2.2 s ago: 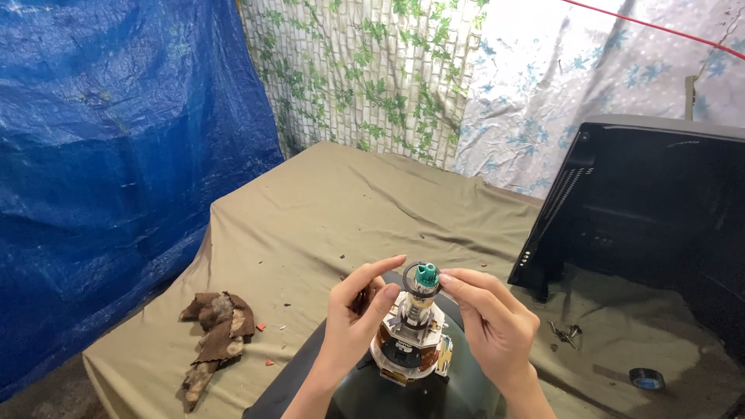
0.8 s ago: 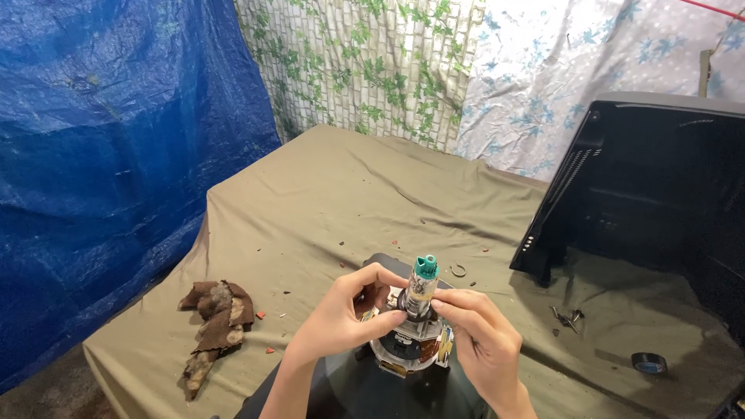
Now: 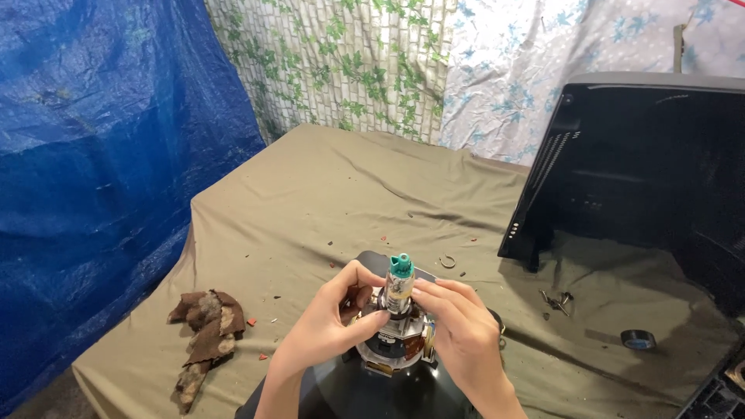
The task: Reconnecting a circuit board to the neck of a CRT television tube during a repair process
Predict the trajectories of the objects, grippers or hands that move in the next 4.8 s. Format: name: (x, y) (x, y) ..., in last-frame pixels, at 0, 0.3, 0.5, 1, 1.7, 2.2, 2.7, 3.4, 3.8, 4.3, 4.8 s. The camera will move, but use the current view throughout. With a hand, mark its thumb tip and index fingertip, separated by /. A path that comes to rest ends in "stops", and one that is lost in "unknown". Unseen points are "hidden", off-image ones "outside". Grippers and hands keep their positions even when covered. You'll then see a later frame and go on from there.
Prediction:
left hand: (381, 318)/(382, 293) (383, 319)/(382, 295) (382, 318)/(381, 294) (379, 313)/(384, 295) (372, 281)/(369, 296) (370, 282)/(369, 297) (369, 287)/(375, 291) (361, 280)/(372, 280) (352, 278)/(363, 281) (355, 281)/(368, 278) (357, 295)/(374, 273)
right hand: (429, 310)/(413, 293) (436, 323)/(415, 296) (419, 331)/(413, 296) (407, 321)/(403, 289) (389, 323)/(391, 297) (386, 323)/(386, 298) (389, 327)/(389, 305) (396, 325)/(390, 288) (402, 322)/(395, 279) (404, 324)/(394, 291) (386, 317)/(390, 276)

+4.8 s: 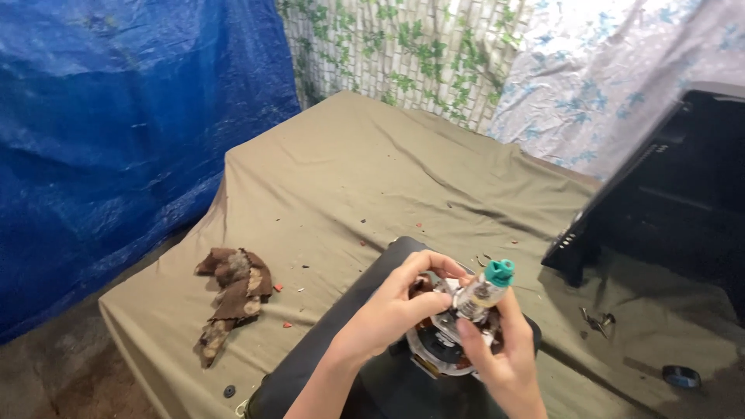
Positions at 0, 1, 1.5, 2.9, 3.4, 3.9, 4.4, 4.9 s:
black magnet ring: hidden hidden hidden (520, 282) (488, 317) (483, 323) stops
left hand: (440, 299)/(459, 276) (457, 291)/(469, 287) (392, 280)/(408, 255) (412, 284)/(436, 259) (471, 296)/(481, 268) (473, 319)/(473, 297) (469, 331)/(475, 308) (469, 327)/(460, 288)
right hand: (460, 327)/(469, 282) (448, 361)/(493, 332) (481, 381)/(513, 370) (550, 310)/(563, 312) (534, 326)/(528, 318) (510, 337)/(512, 331) (506, 340)/(506, 341) (497, 341)/(509, 331)

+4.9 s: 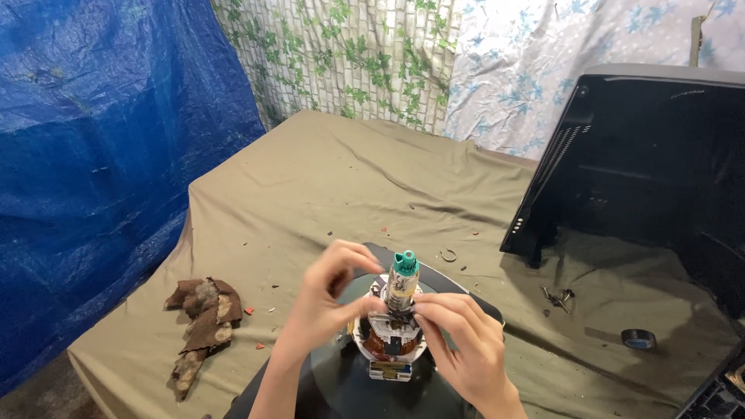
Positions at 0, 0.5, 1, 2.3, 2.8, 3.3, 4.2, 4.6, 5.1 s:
left hand: (389, 308)/(378, 275) (381, 316)/(380, 307) (380, 316)/(379, 310) (378, 285)/(393, 266) (386, 355)/(393, 272) (383, 320)/(385, 269) (377, 279)/(382, 264) (376, 279)/(384, 262) (371, 279)/(376, 265)
right hand: (416, 318)/(420, 306) (411, 339)/(407, 316) (392, 344)/(398, 314) (403, 340)/(415, 312) (417, 327)/(419, 277) (414, 333)/(412, 279) (404, 333)/(409, 305) (401, 333)/(407, 320) (400, 338)/(410, 310)

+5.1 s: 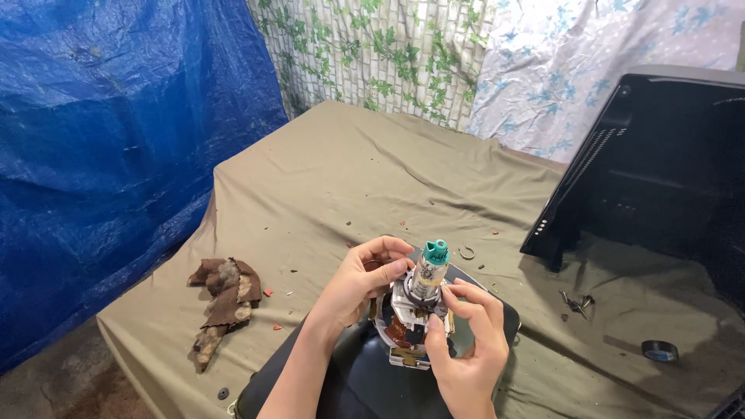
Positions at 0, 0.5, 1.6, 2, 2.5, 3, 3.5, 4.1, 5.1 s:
thin white spacer ring: hidden hidden hidden hidden hidden hidden (435, 241) (432, 260) (428, 279)
left hand: (403, 266)/(408, 252) (349, 226)/(370, 216) (297, 253)/(325, 243) (290, 263)/(331, 253) (288, 323)/(372, 274) (471, 379)/(473, 361) (398, 276)/(401, 236) (421, 282)/(416, 235) (413, 280)/(409, 269)
right hand: (430, 324)/(442, 298) (439, 329)/(463, 283) (354, 364)/(365, 362) (393, 362)/(397, 361) (399, 377)/(391, 370) (415, 384)/(419, 372) (462, 251)/(459, 244) (454, 261)/(453, 260) (445, 279)/(447, 277)

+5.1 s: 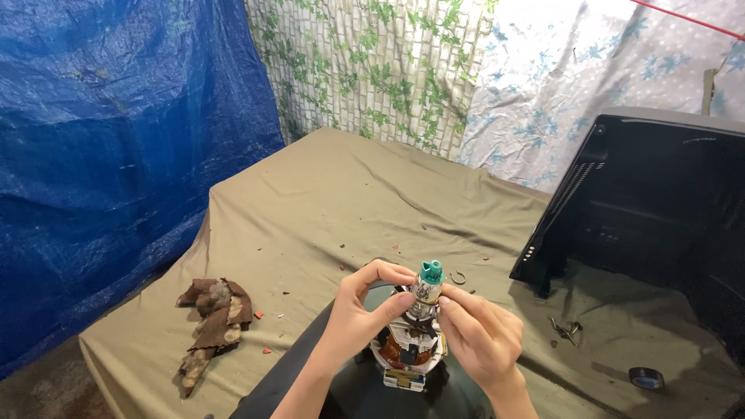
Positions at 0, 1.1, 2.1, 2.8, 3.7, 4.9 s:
left hand: (411, 302)/(408, 292) (402, 320)/(411, 284) (391, 307)/(410, 276) (403, 301)/(410, 272) (427, 289)/(416, 267) (427, 287)/(436, 278)
right hand: (441, 302)/(443, 300) (440, 332)/(433, 320) (438, 328)/(432, 312) (451, 333)/(449, 302) (455, 334)/(458, 306) (452, 321)/(453, 310)

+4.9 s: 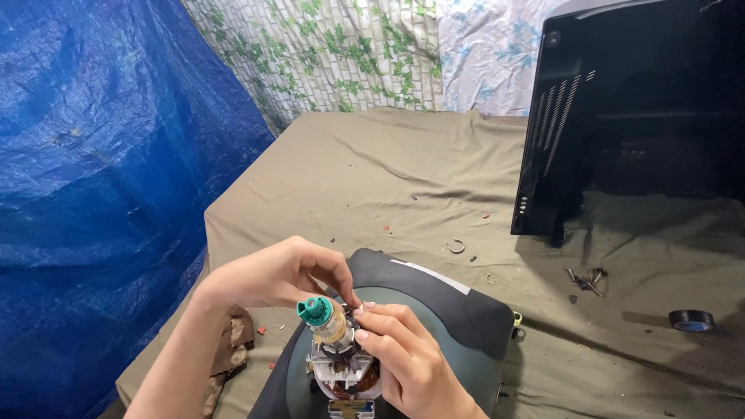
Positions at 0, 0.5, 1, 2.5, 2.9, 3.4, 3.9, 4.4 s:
left hand: (331, 316)/(341, 301) (336, 315)/(352, 306) (341, 313)/(352, 305) (333, 354)/(327, 324) (331, 366)/(330, 327) (334, 363)/(348, 318) (338, 358)/(329, 329) (340, 357)/(330, 331)
right hand: (372, 347)/(360, 340) (368, 345)/(361, 334) (373, 340)/(365, 334) (367, 351)/(348, 332) (366, 357)/(356, 341) (359, 339)/(352, 323) (362, 330)/(363, 310) (354, 327)/(359, 310)

